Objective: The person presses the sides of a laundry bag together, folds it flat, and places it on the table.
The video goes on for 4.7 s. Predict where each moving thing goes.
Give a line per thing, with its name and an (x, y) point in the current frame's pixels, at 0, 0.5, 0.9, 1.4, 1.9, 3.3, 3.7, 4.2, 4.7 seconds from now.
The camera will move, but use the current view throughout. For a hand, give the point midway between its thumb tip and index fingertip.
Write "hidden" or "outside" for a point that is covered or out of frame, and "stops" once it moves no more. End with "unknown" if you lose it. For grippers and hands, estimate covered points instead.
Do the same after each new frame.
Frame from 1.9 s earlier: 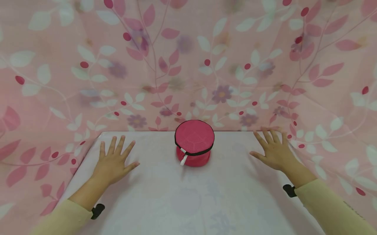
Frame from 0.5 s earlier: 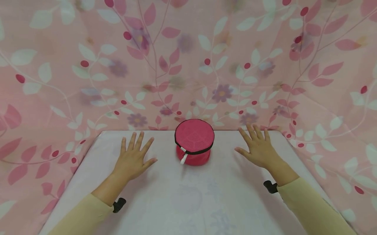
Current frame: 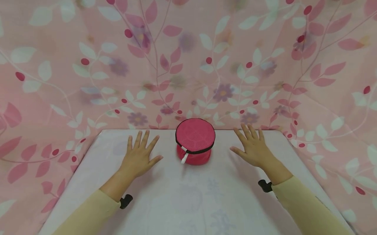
right hand: (232, 139) (225, 137) (219, 136) (213, 136) (208, 135) (205, 131) (205, 133) stops

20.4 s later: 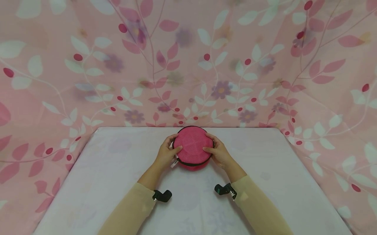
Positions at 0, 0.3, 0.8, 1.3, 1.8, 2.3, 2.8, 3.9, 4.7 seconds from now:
left hand: (179, 141) (179, 141) (179, 142) (178, 142) (179, 142) (185, 143) (188, 147) (188, 152) (188, 154)
right hand: (203, 141) (202, 142) (202, 143) (204, 144) (202, 143) (197, 144) (194, 147) unknown

